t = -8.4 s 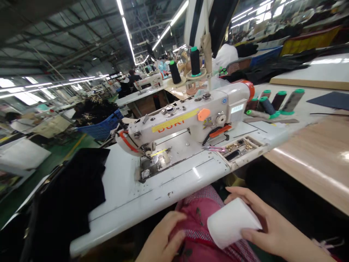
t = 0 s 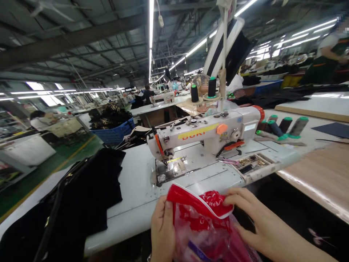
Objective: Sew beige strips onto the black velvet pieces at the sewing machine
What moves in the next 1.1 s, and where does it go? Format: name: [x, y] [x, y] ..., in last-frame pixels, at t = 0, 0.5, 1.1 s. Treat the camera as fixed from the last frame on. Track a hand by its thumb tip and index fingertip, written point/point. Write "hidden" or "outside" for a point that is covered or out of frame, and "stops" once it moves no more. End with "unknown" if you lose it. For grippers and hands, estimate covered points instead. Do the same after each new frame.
red and clear plastic zip bag: [202, 227] [187, 230] [196, 219]
left hand: [170, 200]/[175, 201] [156, 205]/[160, 205] [164, 213]/[159, 196]
right hand: [236, 220]/[225, 205] [221, 211]/[213, 192] [215, 199]/[213, 197]

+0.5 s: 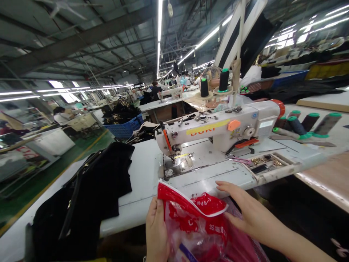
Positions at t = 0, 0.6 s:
red and clear plastic zip bag: [194, 226] [203, 216]
left hand: [163, 199]/[167, 198] [171, 207]/[167, 190]
right hand: [230, 210]/[221, 190] [224, 197]/[222, 195]

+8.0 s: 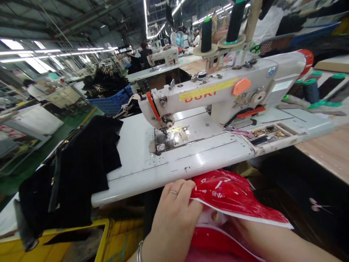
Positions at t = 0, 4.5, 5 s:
red and clear plastic zip bag: [229, 215] [132, 260] outside
left hand: [194, 204]/[200, 200] [93, 250]/[91, 233] outside/[96, 239]
right hand: [217, 201]/[218, 194] [204, 218]/[202, 215] [206, 217]/[200, 216]

